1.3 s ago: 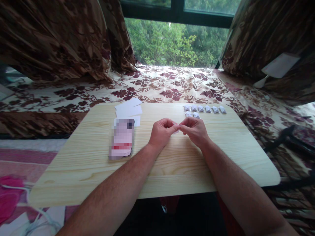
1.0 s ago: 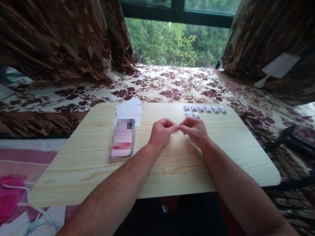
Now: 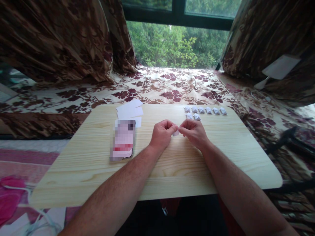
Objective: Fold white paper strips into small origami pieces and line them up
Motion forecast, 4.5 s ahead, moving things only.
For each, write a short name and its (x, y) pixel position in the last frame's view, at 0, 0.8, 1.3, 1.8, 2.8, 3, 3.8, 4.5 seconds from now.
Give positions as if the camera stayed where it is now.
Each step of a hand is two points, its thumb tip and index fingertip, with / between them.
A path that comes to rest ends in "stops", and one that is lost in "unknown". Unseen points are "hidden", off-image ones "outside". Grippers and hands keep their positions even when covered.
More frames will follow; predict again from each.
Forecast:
small folded white origami piece: (177, 132) (179, 124) (179, 125) (177, 125) (175, 126) (176, 125) (208, 116) (205, 117)
left hand: (179, 126)/(175, 129) (181, 127)/(177, 125) (182, 128)/(178, 126) (178, 126)/(173, 120) (176, 126)/(173, 119) (176, 124)/(174, 119) (177, 125)/(174, 120) (145, 112)/(136, 117)
right hand: (178, 129)/(182, 131) (180, 126)/(184, 129) (180, 126)/(182, 128) (179, 128)/(183, 123) (178, 130)/(178, 124) (179, 129)/(178, 124) (206, 115)/(209, 117) (205, 117)/(208, 119)

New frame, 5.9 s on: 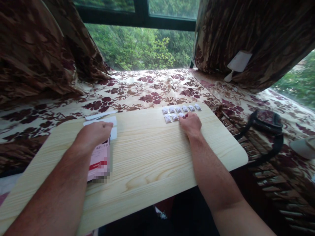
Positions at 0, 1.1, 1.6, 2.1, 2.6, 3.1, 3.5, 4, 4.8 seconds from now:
white paper strip: (113, 132) (113, 132) (113, 132) (113, 132) (109, 127) (116, 129) (115, 132) (138, 146) (147, 143)
spare white paper strips: hidden (102, 125) (102, 125) (107, 124) (107, 122) (114, 123) (117, 121) (113, 124) (113, 124)
right hand: (181, 117)/(185, 118) (181, 117)/(185, 117) (181, 116)/(186, 115) (165, 121)/(166, 119) (165, 122)/(165, 120) (139, 139)/(136, 128) (129, 144)/(132, 136) (154, 139)/(156, 139) (157, 131)/(155, 130)

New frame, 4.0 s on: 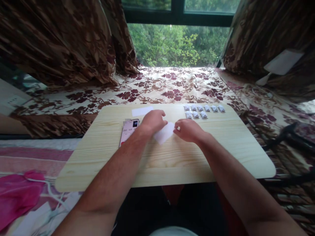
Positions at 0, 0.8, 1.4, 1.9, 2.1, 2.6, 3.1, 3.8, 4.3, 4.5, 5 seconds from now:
white paper strip: (164, 132) (172, 131) (171, 126) (174, 123) (174, 122) (173, 114) (174, 125) (177, 124) (174, 126) (173, 127) (169, 126)
left hand: (166, 122)/(164, 116) (172, 130)/(169, 120) (174, 118)/(172, 119) (169, 114)/(170, 117) (168, 114)/(170, 117) (169, 118)/(165, 116) (172, 117)/(169, 114) (173, 119)/(172, 120) (169, 117)/(170, 121) (170, 117)/(170, 120) (172, 116)/(172, 119)
right hand: (176, 130)/(176, 131) (179, 124)/(176, 123) (179, 119)/(180, 121) (183, 116)/(183, 119) (183, 115)/(183, 118) (183, 118)/(185, 117) (177, 122)/(179, 121) (180, 118)/(182, 114) (177, 120)/(178, 117) (177, 121)/(176, 118) (174, 124)/(175, 117)

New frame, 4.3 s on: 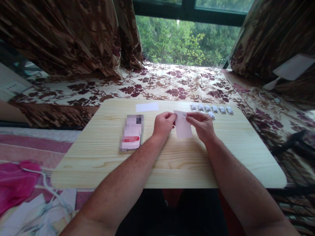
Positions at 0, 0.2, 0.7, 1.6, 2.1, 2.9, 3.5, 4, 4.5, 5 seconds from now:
left hand: (177, 115)/(177, 119) (177, 115)/(177, 118) (181, 113)/(179, 117) (184, 119)/(182, 108) (181, 112)/(178, 109) (184, 115)/(181, 109) (184, 116)/(180, 109) (181, 114)/(179, 109) (181, 114)/(179, 110) (185, 119)/(185, 114)

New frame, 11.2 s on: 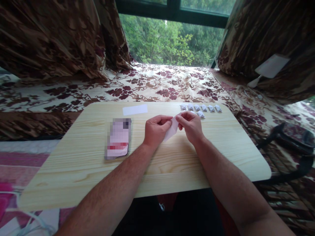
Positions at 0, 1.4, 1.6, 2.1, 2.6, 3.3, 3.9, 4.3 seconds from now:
right hand: (177, 116)/(179, 119) (178, 116)/(180, 120) (179, 115)/(179, 119) (180, 115)/(178, 118) (180, 114)/(180, 117) (174, 118)/(175, 122) (172, 121)/(175, 125) (171, 121)/(174, 127)

